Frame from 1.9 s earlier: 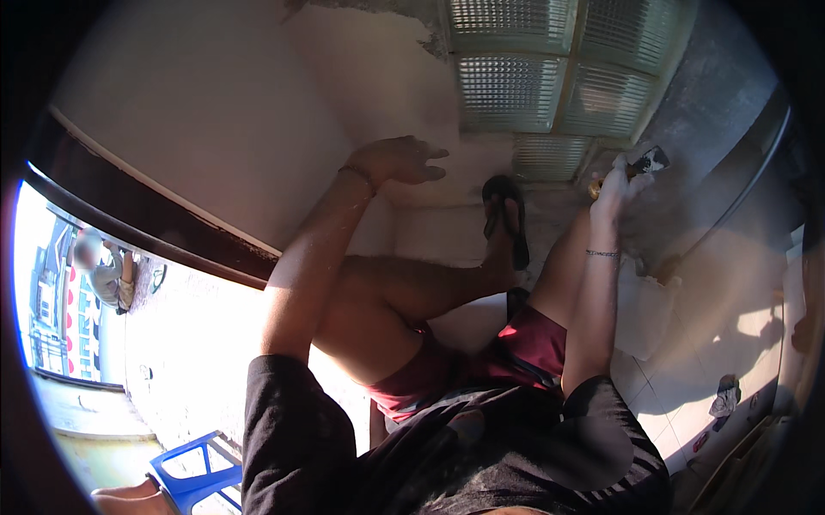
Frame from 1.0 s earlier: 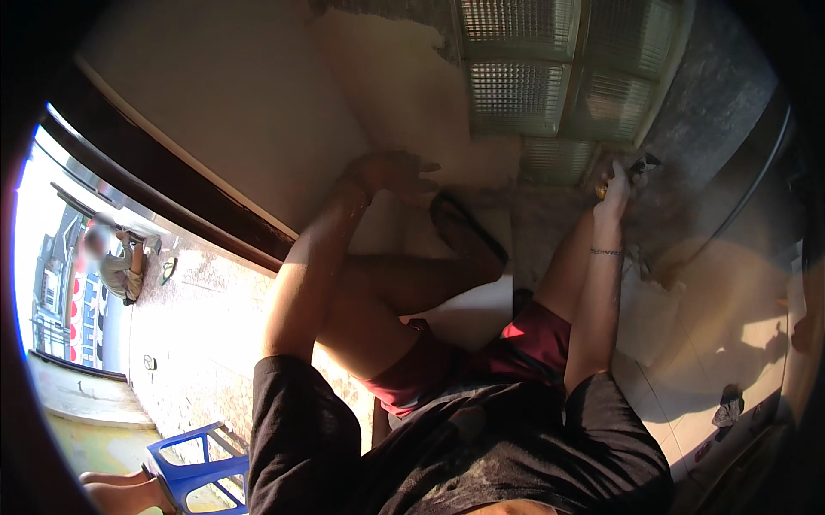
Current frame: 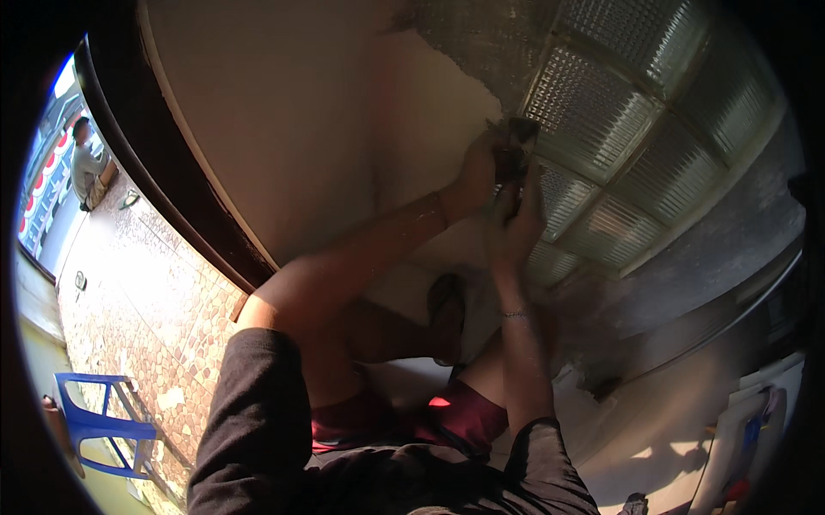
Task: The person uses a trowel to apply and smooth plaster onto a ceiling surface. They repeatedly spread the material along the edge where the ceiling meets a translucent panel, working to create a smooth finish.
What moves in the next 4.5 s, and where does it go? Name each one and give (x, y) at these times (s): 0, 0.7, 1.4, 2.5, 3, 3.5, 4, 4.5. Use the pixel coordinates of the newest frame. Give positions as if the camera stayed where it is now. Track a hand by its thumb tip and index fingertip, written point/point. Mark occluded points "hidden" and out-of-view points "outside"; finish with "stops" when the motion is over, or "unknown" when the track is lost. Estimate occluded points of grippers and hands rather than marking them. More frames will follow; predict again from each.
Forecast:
metal putty knife with yellow handle: (517, 167) (511, 189) (493, 173) (499, 175) (508, 171) (520, 168) (518, 195) (542, 168)
left hand: (499, 128)/(519, 148) (489, 139)/(502, 180) (491, 132)/(513, 171) (503, 124)/(513, 169) (500, 125)/(521, 171) (511, 131)/(530, 175) (512, 185)/(516, 206) (514, 149)/(544, 154)
right hand: (509, 189)/(534, 160) (487, 213)/(515, 197) (474, 213)/(492, 192) (474, 209)/(485, 185) (490, 202)/(507, 180) (499, 206)/(516, 185) (501, 224)/(518, 205) (563, 204)/(553, 169)

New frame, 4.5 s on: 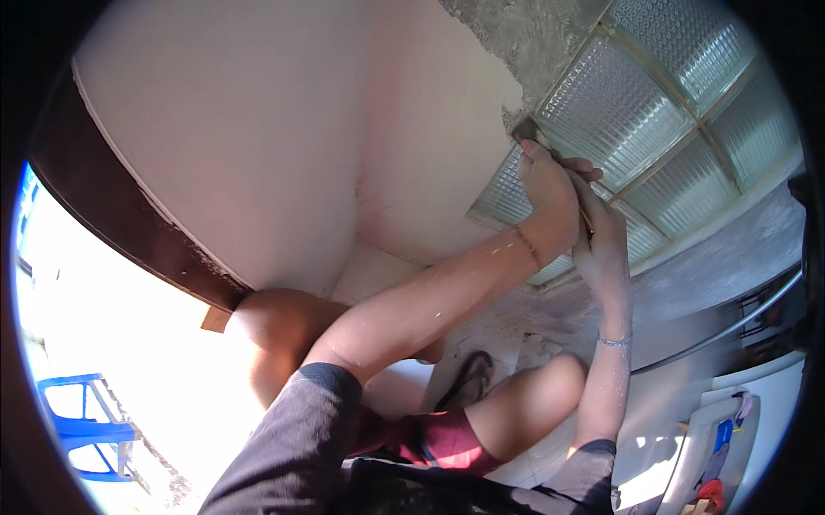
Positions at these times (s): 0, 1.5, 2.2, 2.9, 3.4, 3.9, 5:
metal putty knife with yellow handle: (554, 167) (543, 170) (536, 170) (538, 171) (542, 174) stops
left hand: (524, 142)/(557, 152) (516, 141)/(553, 167) (514, 141)/(551, 167) (519, 141)/(556, 170) (515, 142)/(555, 172) (523, 143)/(555, 175) (526, 143)/(549, 177)
right hand: (574, 210)/(568, 171) (546, 214)/(546, 190) (547, 218)/(547, 193) (545, 220)/(546, 186) (547, 215)/(549, 188) (542, 215)/(545, 188) (535, 223)/(536, 204)

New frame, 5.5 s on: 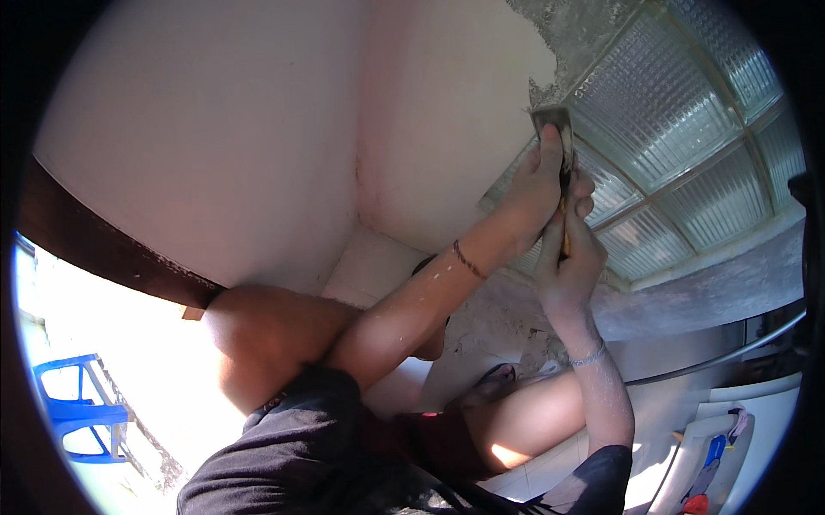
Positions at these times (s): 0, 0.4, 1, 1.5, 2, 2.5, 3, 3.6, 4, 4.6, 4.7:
metal putty knife with yellow handle: (563, 167) (552, 167) (559, 171) (556, 171) (557, 169) (556, 157) (555, 159) (559, 161) (558, 160) (558, 144) (557, 155)
left hand: (548, 120)/(573, 165) (537, 121)/(563, 166) (550, 123)/(567, 172) (544, 118)/(563, 171) (544, 115)/(563, 165) (542, 103)/(564, 156) (544, 105)/(564, 159) (545, 102)/(567, 157) (542, 104)/(567, 159) (537, 88)/(565, 146) (538, 95)/(565, 152)
right hand: (553, 216)/(557, 187) (543, 218)/(548, 186) (542, 220)/(551, 183) (543, 218)/(555, 171) (538, 216)/(553, 171) (537, 213)/(550, 166) (536, 215)/(544, 175) (540, 213)/(550, 173) (542, 212)/(553, 169) (544, 205)/(551, 163) (542, 203)/(552, 160)

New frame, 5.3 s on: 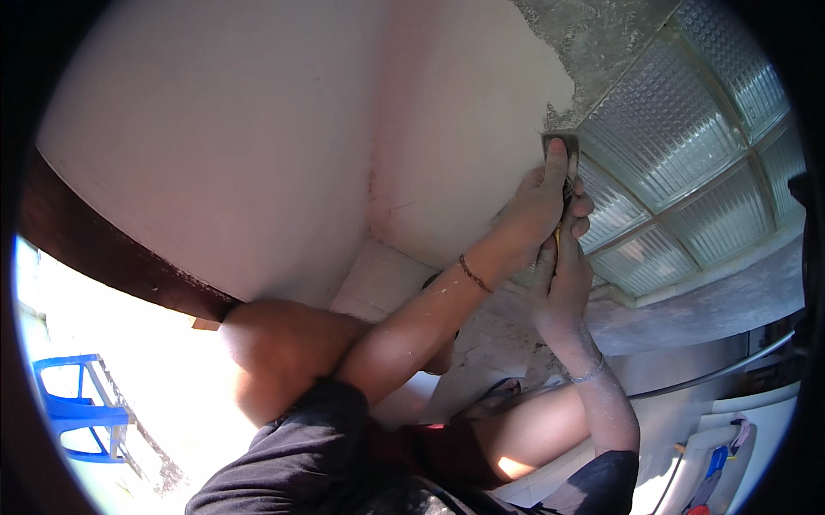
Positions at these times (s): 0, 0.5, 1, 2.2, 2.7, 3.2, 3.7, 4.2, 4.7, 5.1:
metal putty knife with yellow handle: (567, 191) (570, 186) (569, 195) (554, 177) (556, 191) (557, 173) (552, 186) (559, 188) (562, 194) (561, 198)
left hand: (555, 135)/(574, 190) (556, 128)/(575, 184) (554, 140)/(574, 195) (547, 127)/(570, 175) (548, 159)/(577, 209) (547, 138)/(566, 193) (545, 150)/(567, 208) (551, 155)/(572, 210) (551, 164)/(571, 213) (542, 154)/(576, 191)
right hand: (549, 242)/(561, 201) (551, 239)/(559, 197) (547, 248)/(559, 208) (542, 232)/(549, 193) (540, 245)/(576, 188) (535, 235)/(571, 166) (536, 248)/(570, 185) (539, 246)/(574, 188) (537, 257)/(577, 195) (558, 238)/(581, 188)

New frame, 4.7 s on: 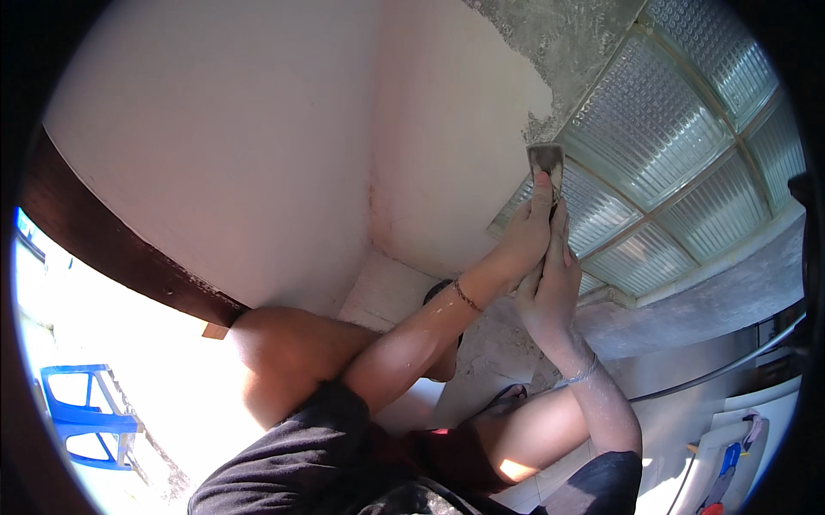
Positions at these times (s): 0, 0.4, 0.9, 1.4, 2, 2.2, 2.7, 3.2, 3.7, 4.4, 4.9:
left hand: (539, 171)/(562, 217) (530, 162)/(565, 195) (526, 152)/(560, 180) (529, 152)/(563, 186) (528, 145)/(562, 179) (526, 145)/(561, 179) (527, 142)/(560, 174) (530, 136)/(563, 171) (536, 143)/(567, 170) (536, 151)/(558, 180) (536, 148)/(557, 182)
right hand: (530, 262)/(565, 199) (550, 241)/(569, 192) (545, 240)/(564, 191) (548, 242)/(565, 191) (543, 238)/(553, 194) (543, 238)/(556, 190) (544, 235)/(561, 185) (543, 232)/(563, 181) (545, 234)/(568, 183) (533, 235)/(564, 181) (526, 228)/(562, 180)

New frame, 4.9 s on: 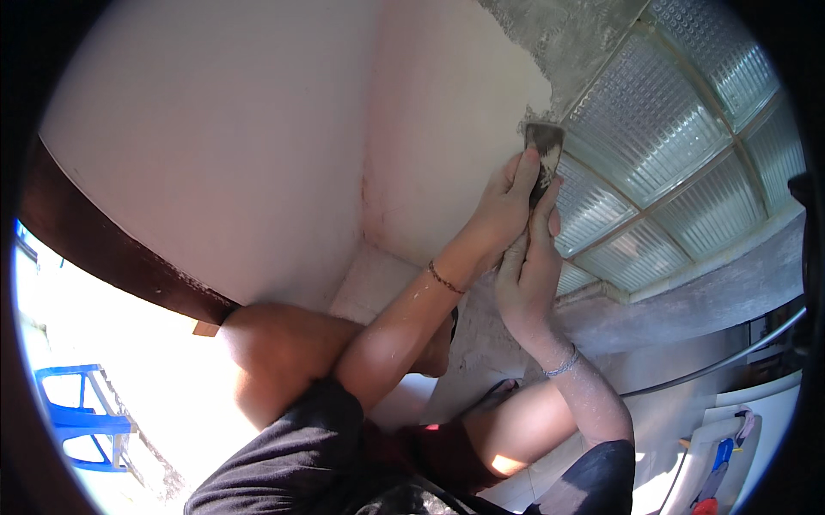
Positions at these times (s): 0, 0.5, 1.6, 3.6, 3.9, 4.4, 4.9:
metal putty knife with yellow handle: (539, 185) (537, 177) (535, 176) (533, 180) (533, 179) (531, 174) (532, 170)
right hand: (522, 222)/(559, 174) (526, 218)/(559, 168) (517, 223)/(553, 175) (502, 220)/(550, 177) (508, 220)/(551, 178) stops

